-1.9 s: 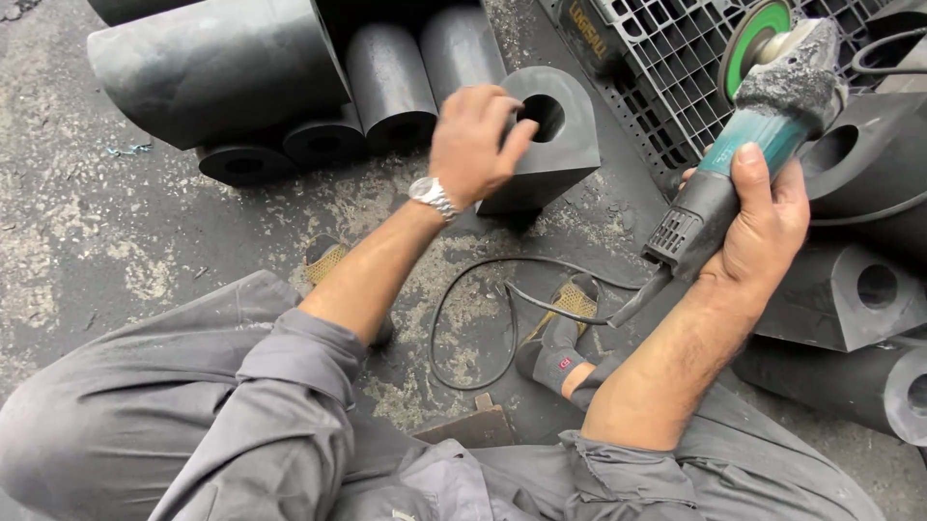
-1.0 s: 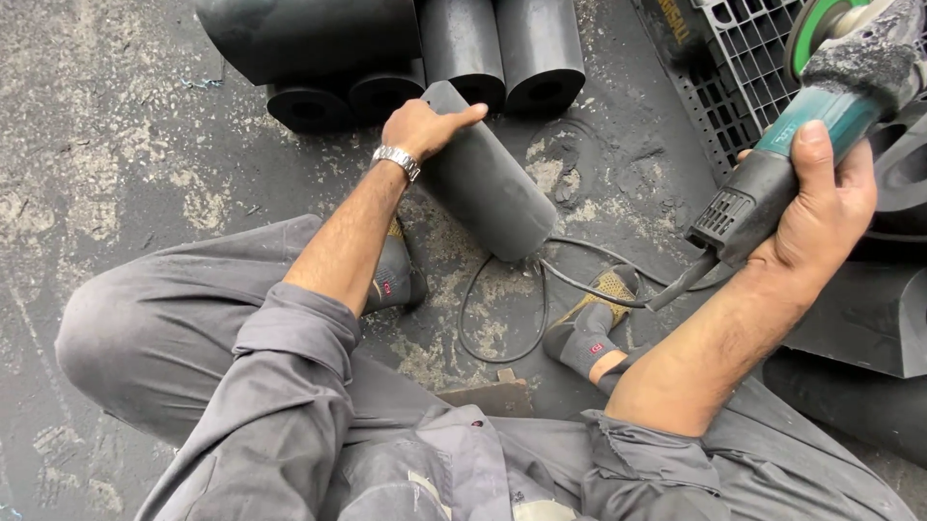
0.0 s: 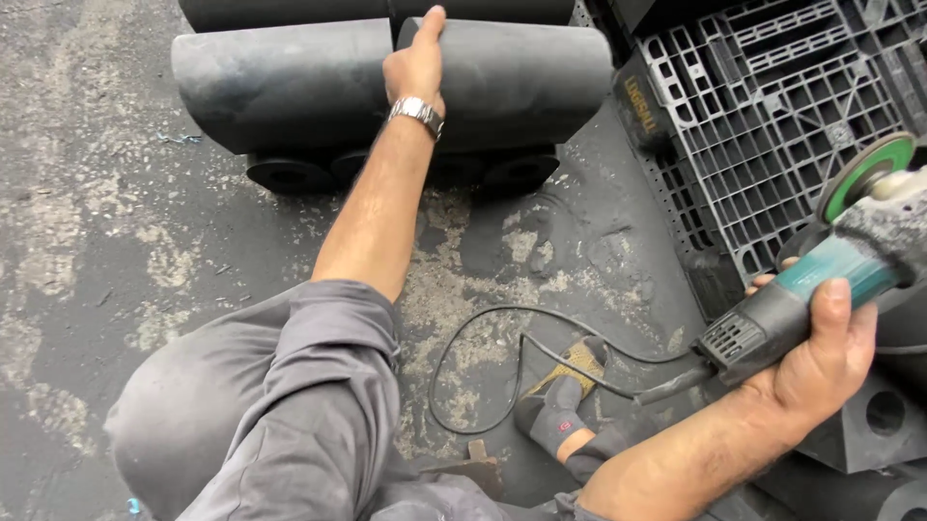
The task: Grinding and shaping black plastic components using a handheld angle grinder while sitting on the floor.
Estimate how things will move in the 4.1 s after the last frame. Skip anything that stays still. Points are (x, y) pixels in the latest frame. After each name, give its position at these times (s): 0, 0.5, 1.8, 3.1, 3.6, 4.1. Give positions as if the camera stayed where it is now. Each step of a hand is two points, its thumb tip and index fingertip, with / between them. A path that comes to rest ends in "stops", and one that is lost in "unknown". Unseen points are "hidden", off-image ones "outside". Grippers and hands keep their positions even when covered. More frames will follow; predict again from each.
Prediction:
teal angle grinder with green disc: (826, 268) (785, 238) outside outside outside hidden
black D-shaped component with bore: (504, 84) (489, 75) (559, 120) stops
black D-shaped component with bore: (898, 336) (898, 336) (898, 336) outside (842, 364) (622, 288)
black power cord: (485, 310) (485, 310) (665, 406) (523, 326) stops
left hand: (439, 10)/(442, 49) (598, 79)/(583, 37) (835, 395)/(811, 359) outside/(926, 344) (835, 366)/(755, 334) (647, 305)/(601, 279)
right hand: (827, 291)/(830, 267) (785, 255)/(784, 243) outside outside outside unknown

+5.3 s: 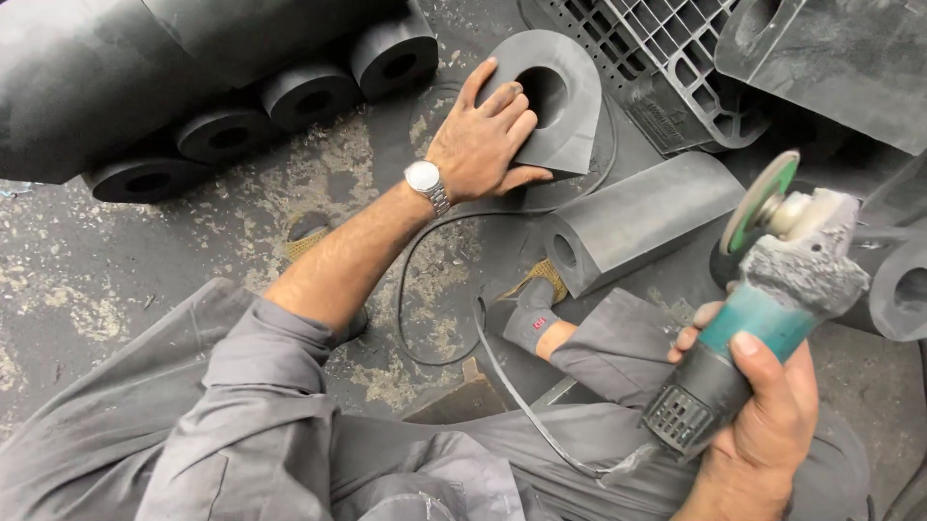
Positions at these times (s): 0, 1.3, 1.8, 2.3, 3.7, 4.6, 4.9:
teal angle grinder with green disc: (756, 311) (645, 172) (623, 167) (604, 174) (556, 175) (579, 157) (646, 143)
black D-shaped component with bore: (539, 109) (505, 86) stops
left hand: (548, 184)/(524, 124) (608, 218)/(646, 211) (599, 222)/(635, 211) (585, 237)/(616, 217) (549, 239)/(591, 215) (567, 216)/(610, 199) (599, 195)/(648, 194)
right hand: (748, 345)/(742, 305) (613, 188)/(642, 178) (597, 188)/(635, 177) (579, 204)/(615, 173) (538, 215)/(582, 159) (560, 184)/(597, 147) (603, 169)/(637, 149)

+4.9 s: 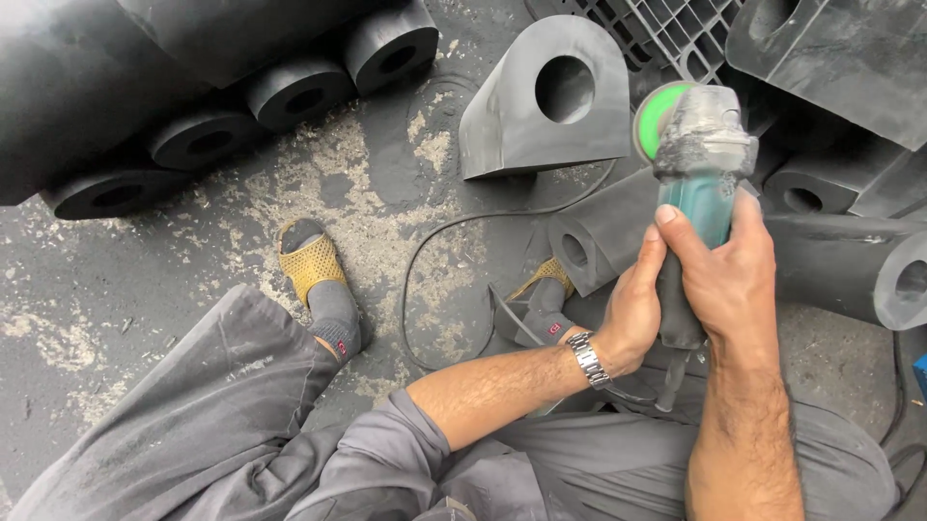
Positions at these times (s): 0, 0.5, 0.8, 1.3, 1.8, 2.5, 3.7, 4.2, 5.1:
teal angle grinder with green disc: (695, 188) (669, 178) (678, 160) (660, 126) (681, 121) (622, 127) (604, 111) (625, 101) (656, 124)
left hand: (641, 237)/(677, 233) (625, 229)/(663, 223) (631, 210)/(675, 210) (608, 176)/(648, 172) (621, 179)/(663, 177) (593, 192)/(634, 166) (586, 179)/(626, 152) (580, 174)/(623, 157) (616, 172)/(658, 170)
right hand: (657, 215)/(685, 193) (646, 203)/(665, 183) (650, 183)/(671, 166) (628, 150)/(650, 131) (637, 150)/(662, 131) (600, 167)/(627, 127) (587, 144)/(611, 109) (586, 147)/(607, 119) (633, 132)/(634, 133)

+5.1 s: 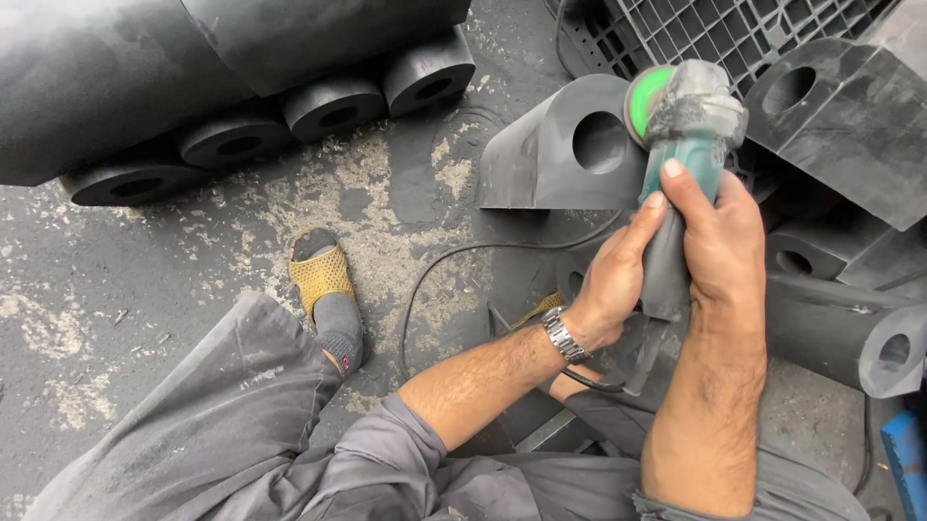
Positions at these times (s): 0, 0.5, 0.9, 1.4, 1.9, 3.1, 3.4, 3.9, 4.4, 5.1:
teal angle grinder with green disc: (685, 162) (674, 168) (671, 176) (681, 205) (684, 218) (655, 165) (644, 184) (636, 198) (649, 233) (679, 256)
left hand: (645, 202)/(680, 204) (643, 211)/(676, 211) (641, 221)/(673, 219) (644, 243)/(680, 243) (648, 251)/(681, 249) (638, 219)/(662, 214) (621, 243)/(655, 227) (621, 258)/(658, 244) (637, 289)/(672, 283) (653, 292)/(679, 286)
right hand: (665, 167)/(663, 168) (663, 172)/(660, 174) (660, 189)/(654, 188) (669, 216)/(669, 213) (672, 224)/(674, 222) (654, 181)/(659, 176) (633, 211)/(641, 198) (632, 228)/(635, 210) (650, 259)/(655, 240) (670, 265)/(674, 252)

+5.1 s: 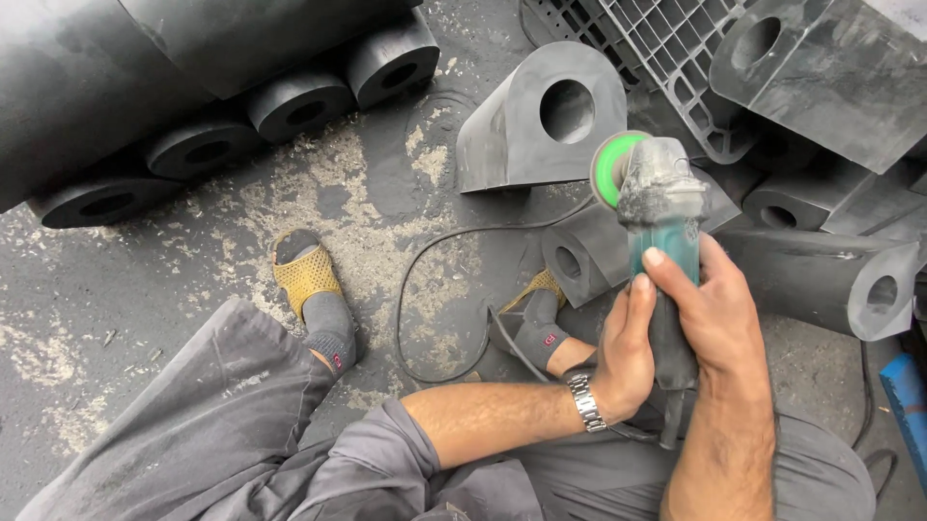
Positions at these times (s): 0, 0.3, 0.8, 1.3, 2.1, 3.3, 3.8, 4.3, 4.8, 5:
teal angle grinder with green disc: (660, 234) (654, 200) (675, 174) (669, 172) (668, 233) (614, 214) (668, 214) (622, 249) (618, 242) (602, 224)
left hand: (636, 273)/(664, 265) (630, 252)/(669, 254) (647, 222)/(676, 231) (640, 216)/(676, 218) (645, 276)/(668, 282) (594, 278)/(629, 261) (630, 260)/(655, 261) (624, 305)/(634, 284) (612, 296)/(616, 264) (605, 275)/(612, 245)
right hand: (651, 244)/(656, 231) (646, 224)/(650, 217) (669, 187)/(663, 187) (662, 182)/(657, 183) (652, 247)/(656, 236) (594, 250)/(612, 232) (649, 235)/(649, 223) (634, 247)/(614, 253) (622, 240)/(604, 243) (607, 219)/(594, 225)

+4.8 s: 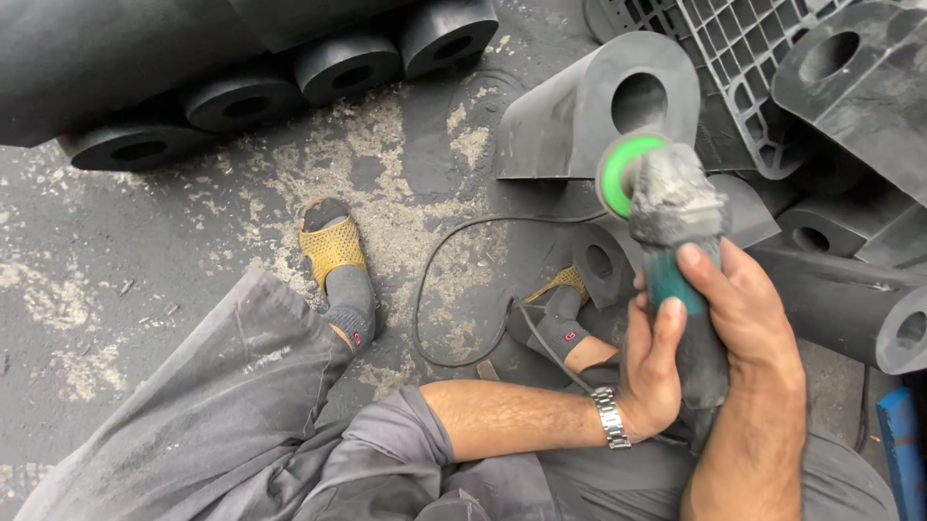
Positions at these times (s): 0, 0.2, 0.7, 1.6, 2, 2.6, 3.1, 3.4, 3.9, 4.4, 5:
teal angle grinder with green disc: (674, 246) (660, 225) (660, 249) (725, 151) (690, 168) (679, 259) (693, 240) (670, 181) (673, 169) (700, 167) (728, 162)
left hand: (664, 300)/(665, 268) (659, 278)/(664, 249) (658, 300)/(662, 267) (702, 195)/(701, 192) (672, 223)/(679, 209) (675, 314)/(673, 286) (686, 294)/(678, 280) (660, 250)/(673, 220) (665, 232)/(673, 203) (694, 227)/(701, 218) (706, 224)/(710, 220)
right hand: (681, 245)/(655, 245) (669, 221)/(648, 226) (675, 239)/(649, 237) (739, 133)/(697, 158) (696, 155)/(663, 172) (695, 254)/(666, 255) (705, 236)/(668, 245) (680, 186)/(654, 198) (690, 164)/(659, 181) (732, 157)/(688, 177) (749, 162)/(701, 184)

